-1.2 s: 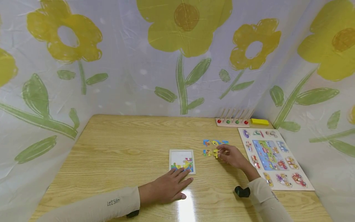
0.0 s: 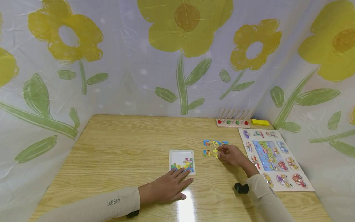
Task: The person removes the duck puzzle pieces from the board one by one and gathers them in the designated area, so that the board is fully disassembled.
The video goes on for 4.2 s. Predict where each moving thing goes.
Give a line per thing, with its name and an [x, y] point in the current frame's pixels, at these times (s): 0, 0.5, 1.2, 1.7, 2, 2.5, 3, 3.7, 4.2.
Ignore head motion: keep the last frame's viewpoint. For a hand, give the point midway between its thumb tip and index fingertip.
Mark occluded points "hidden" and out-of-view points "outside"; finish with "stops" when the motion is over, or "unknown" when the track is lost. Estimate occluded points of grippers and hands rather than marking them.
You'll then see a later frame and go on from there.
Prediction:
right hand: [213, 152] [214, 152] [212, 149] [200, 152] [192, 156] [186, 159] [184, 160] stops

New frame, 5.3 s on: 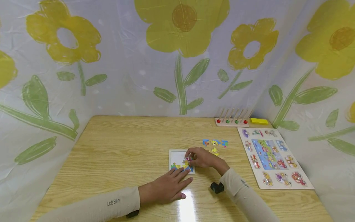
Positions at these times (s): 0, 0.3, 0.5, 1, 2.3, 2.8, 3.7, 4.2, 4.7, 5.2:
pink and yellow puzzle piece: [187, 160] [187, 160] [187, 159] [189, 157] [203, 158] [211, 156] [226, 156] stops
right hand: [183, 160] [183, 160] [182, 158] [184, 155] [199, 154] [206, 154] [219, 152] stops

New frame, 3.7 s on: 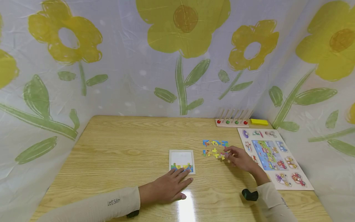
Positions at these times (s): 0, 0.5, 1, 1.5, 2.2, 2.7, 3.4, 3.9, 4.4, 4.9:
right hand: [219, 153] [221, 153] [221, 153] [220, 153] [220, 151] [210, 151] [193, 156] [179, 159] [174, 163] [173, 164]

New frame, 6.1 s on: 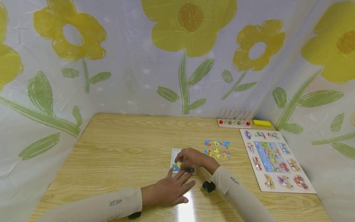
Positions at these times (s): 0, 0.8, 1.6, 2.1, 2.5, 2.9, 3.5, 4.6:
green and blue corner puzzle piece: [176, 167] [176, 166] [175, 166] [176, 166] [176, 166] [179, 162] [186, 158] [206, 159]
right hand: [174, 164] [173, 164] [173, 165] [173, 164] [174, 164] [174, 162] [180, 156] [201, 154]

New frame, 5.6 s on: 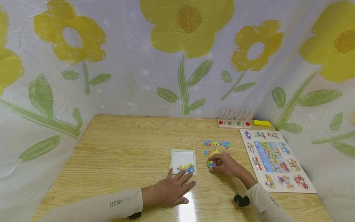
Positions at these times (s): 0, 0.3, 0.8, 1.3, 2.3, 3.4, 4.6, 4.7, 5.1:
right hand: [204, 164] [204, 165] [205, 165] [205, 166] [204, 164] [191, 159] [179, 164] stops

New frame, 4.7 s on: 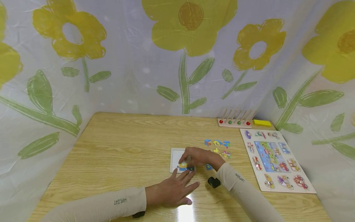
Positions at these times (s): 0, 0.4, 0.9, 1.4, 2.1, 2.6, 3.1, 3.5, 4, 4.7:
yellow and blue puzzle piece: [183, 166] [183, 167] [182, 166] [182, 165] [188, 156] [196, 153] [207, 156] [214, 158] [218, 163] [219, 165]
right hand: [179, 163] [179, 164] [178, 164] [177, 163] [183, 155] [190, 153] [201, 154] [209, 156] [213, 160] [214, 163]

